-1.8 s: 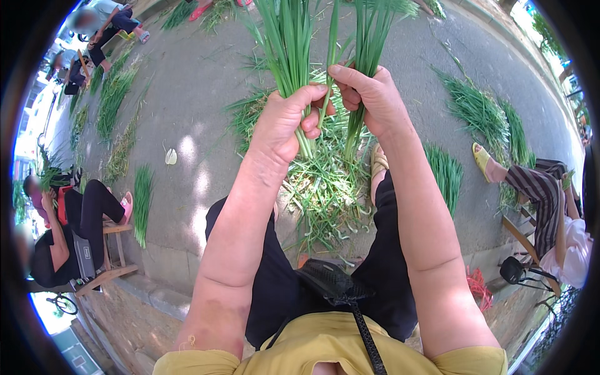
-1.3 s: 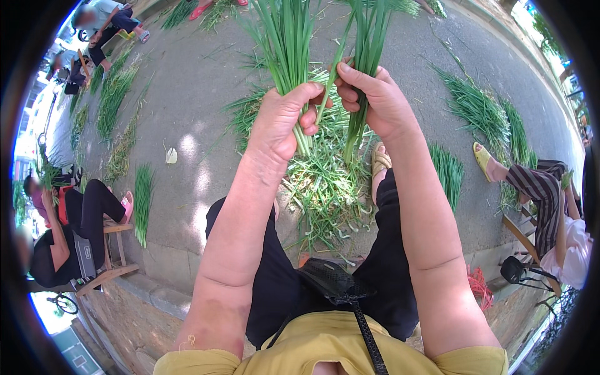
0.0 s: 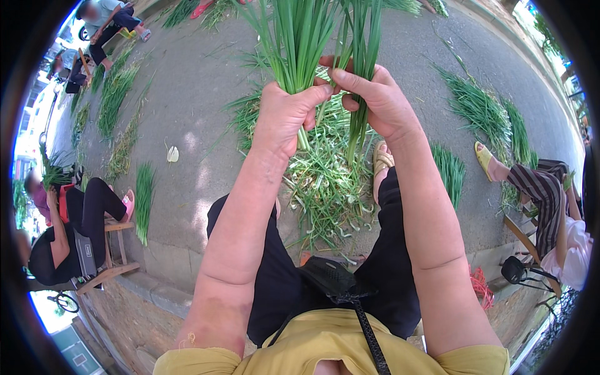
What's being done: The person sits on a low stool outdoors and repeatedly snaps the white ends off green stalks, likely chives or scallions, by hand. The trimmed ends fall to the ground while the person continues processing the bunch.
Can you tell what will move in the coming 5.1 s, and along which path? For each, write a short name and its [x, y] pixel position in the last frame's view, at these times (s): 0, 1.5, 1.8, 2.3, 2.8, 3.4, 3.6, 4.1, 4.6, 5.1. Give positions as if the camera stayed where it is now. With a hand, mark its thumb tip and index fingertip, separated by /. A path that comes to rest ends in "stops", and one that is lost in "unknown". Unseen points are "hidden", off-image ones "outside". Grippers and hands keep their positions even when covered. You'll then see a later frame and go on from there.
large bunch of trimmed green chives: [295, 67] [295, 72] [313, 77] [313, 71] [281, 64] [261, 61] [260, 61] [260, 61] [258, 62] [264, 62]
small bunch of untrimmed green chives: [361, 73] [425, 66] [420, 66] [368, 73] [353, 78] [360, 74] [355, 76] [351, 81] [343, 79] [357, 74]
left hand: [330, 87]/[325, 84] [321, 103]/[319, 105] [337, 112]/[328, 112] [338, 94]/[341, 87] [313, 79]/[312, 76] [296, 68]/[301, 67] [292, 67]/[299, 66] [292, 63]/[298, 65] [291, 63]/[294, 68] [294, 65]/[298, 70]
right hand: [337, 70]/[325, 64] [410, 46]/[407, 42] [405, 47]/[396, 43] [332, 75]/[336, 80] [318, 91]/[327, 91] [338, 72]/[342, 91] [322, 83]/[331, 90] [320, 93]/[323, 98] [323, 85]/[330, 97] [325, 81]/[324, 87]

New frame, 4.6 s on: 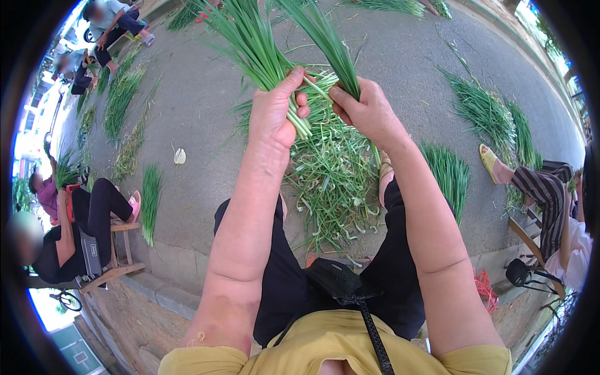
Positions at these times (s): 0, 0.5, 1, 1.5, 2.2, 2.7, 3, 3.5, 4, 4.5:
large bunch of trimmed green chives: [266, 66] [272, 66] [267, 67] [328, 80] [325, 74] [291, 63] [285, 62] [312, 70] [298, 67] [294, 68]
small bunch of untrimmed green chives: [349, 82] [363, 78] [383, 83] [400, 82] [384, 67] [386, 67] [408, 86] [388, 64] [372, 75] [395, 74]
left hand: [298, 68]/[301, 72] [301, 69]/[305, 74] [297, 66]/[298, 69] [360, 108]/[355, 108] [349, 108]/[345, 103] [322, 87]/[323, 82] [315, 84]/[318, 78] [340, 100]/[339, 92] [329, 83]/[327, 85] [323, 88]/[318, 91]
right hand: [330, 89]/[336, 101] [332, 85]/[330, 91] [383, 51]/[368, 63] [421, 44]/[404, 44] [403, 44]/[388, 44] [387, 57]/[378, 46] [432, 49]/[418, 54] [367, 54]/[372, 63] [355, 64]/[360, 72] [385, 54]/[374, 57]

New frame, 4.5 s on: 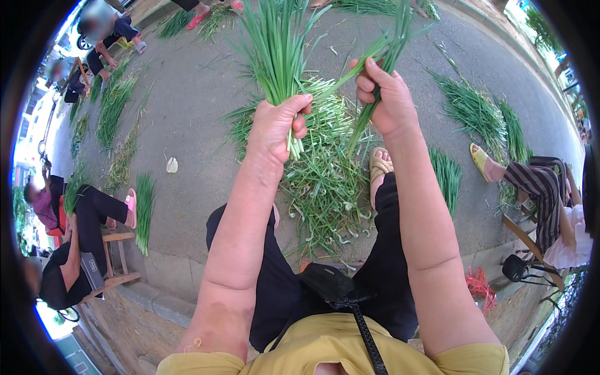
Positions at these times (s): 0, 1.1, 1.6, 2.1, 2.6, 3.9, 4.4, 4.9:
large bunch of trimmed green chives: [281, 77] [300, 91] [283, 88] [290, 85] [307, 93] [298, 85] [299, 86] [307, 88]
small bunch of untrimmed green chives: [380, 80] [416, 81] [383, 73] [371, 79] [369, 77] [373, 82] [369, 83] [374, 80]
left hand: [309, 96]/[305, 99] [319, 131]/[317, 123] [306, 113]/[315, 108] [323, 107]/[324, 107] [336, 119]/[351, 114] [325, 103]/[327, 107] [327, 107]/[329, 98] [338, 116]/[339, 108]
right hand: [370, 60]/[359, 63] [424, 51]/[391, 39] [359, 65]/[347, 55] [356, 57]/[345, 71] [361, 58]/[345, 70] [355, 67]/[338, 67] [349, 75]/[333, 73] [360, 68]/[342, 63]

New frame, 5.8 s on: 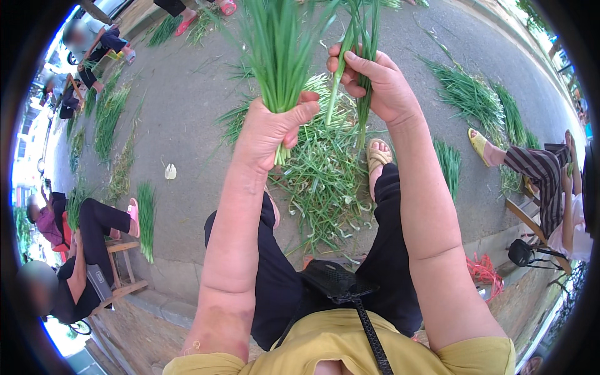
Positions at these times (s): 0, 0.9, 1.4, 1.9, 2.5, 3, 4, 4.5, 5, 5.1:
large bunch of trimmed green chives: [279, 82] [280, 86] [281, 80] [273, 78] [257, 81] [265, 89] [280, 82] [270, 79] [297, 93] [293, 91]
small bunch of untrimmed green chives: [367, 67] [381, 65] [352, 70] [352, 70] [373, 71] [455, 83] [339, 79] [358, 70] stops
left hand: [317, 105]/[309, 103] [311, 107]/[309, 106] [315, 101]/[310, 97] [305, 96]/[305, 96] [289, 93]/[285, 96] [288, 121]/[285, 119] [303, 88]/[317, 94] [293, 85]/[303, 91] [329, 114]/[327, 111] [324, 111]/[324, 108]
right hand: [349, 52]/[333, 52] [362, 46]/[350, 46] [325, 69]/[315, 70] [331, 64]/[315, 66] [358, 60]/[350, 58] [461, 67]/[459, 64] [309, 82]/[310, 86] [358, 40]/[335, 45] [369, 35]/[345, 35] [364, 35]/[345, 34]

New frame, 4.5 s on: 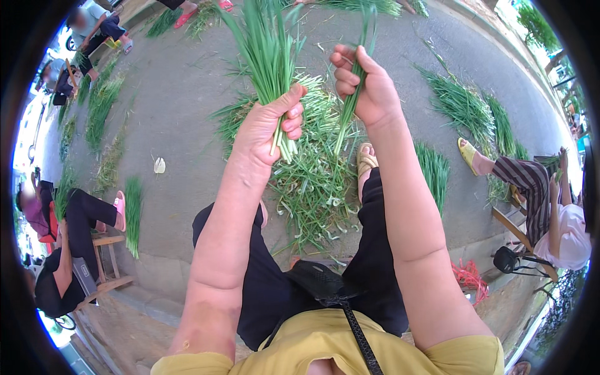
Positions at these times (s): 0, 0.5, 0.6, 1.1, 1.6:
large bunch of trimmed green chives: [272, 77] [298, 93] [294, 91] [292, 90] [264, 81]
small bunch of untrimmed green chives: [358, 75] [358, 73] [356, 75] [347, 71] [305, 57]
left hand: [295, 85]/[304, 92] [328, 116]/[325, 113] [323, 113]/[322, 109] [327, 116]/[319, 104] [301, 99]/[294, 88]
right hand: [360, 46]/[337, 49] [372, 42]/[348, 40] [367, 41]/[349, 39] [339, 51]/[339, 40] [312, 98]/[302, 57]

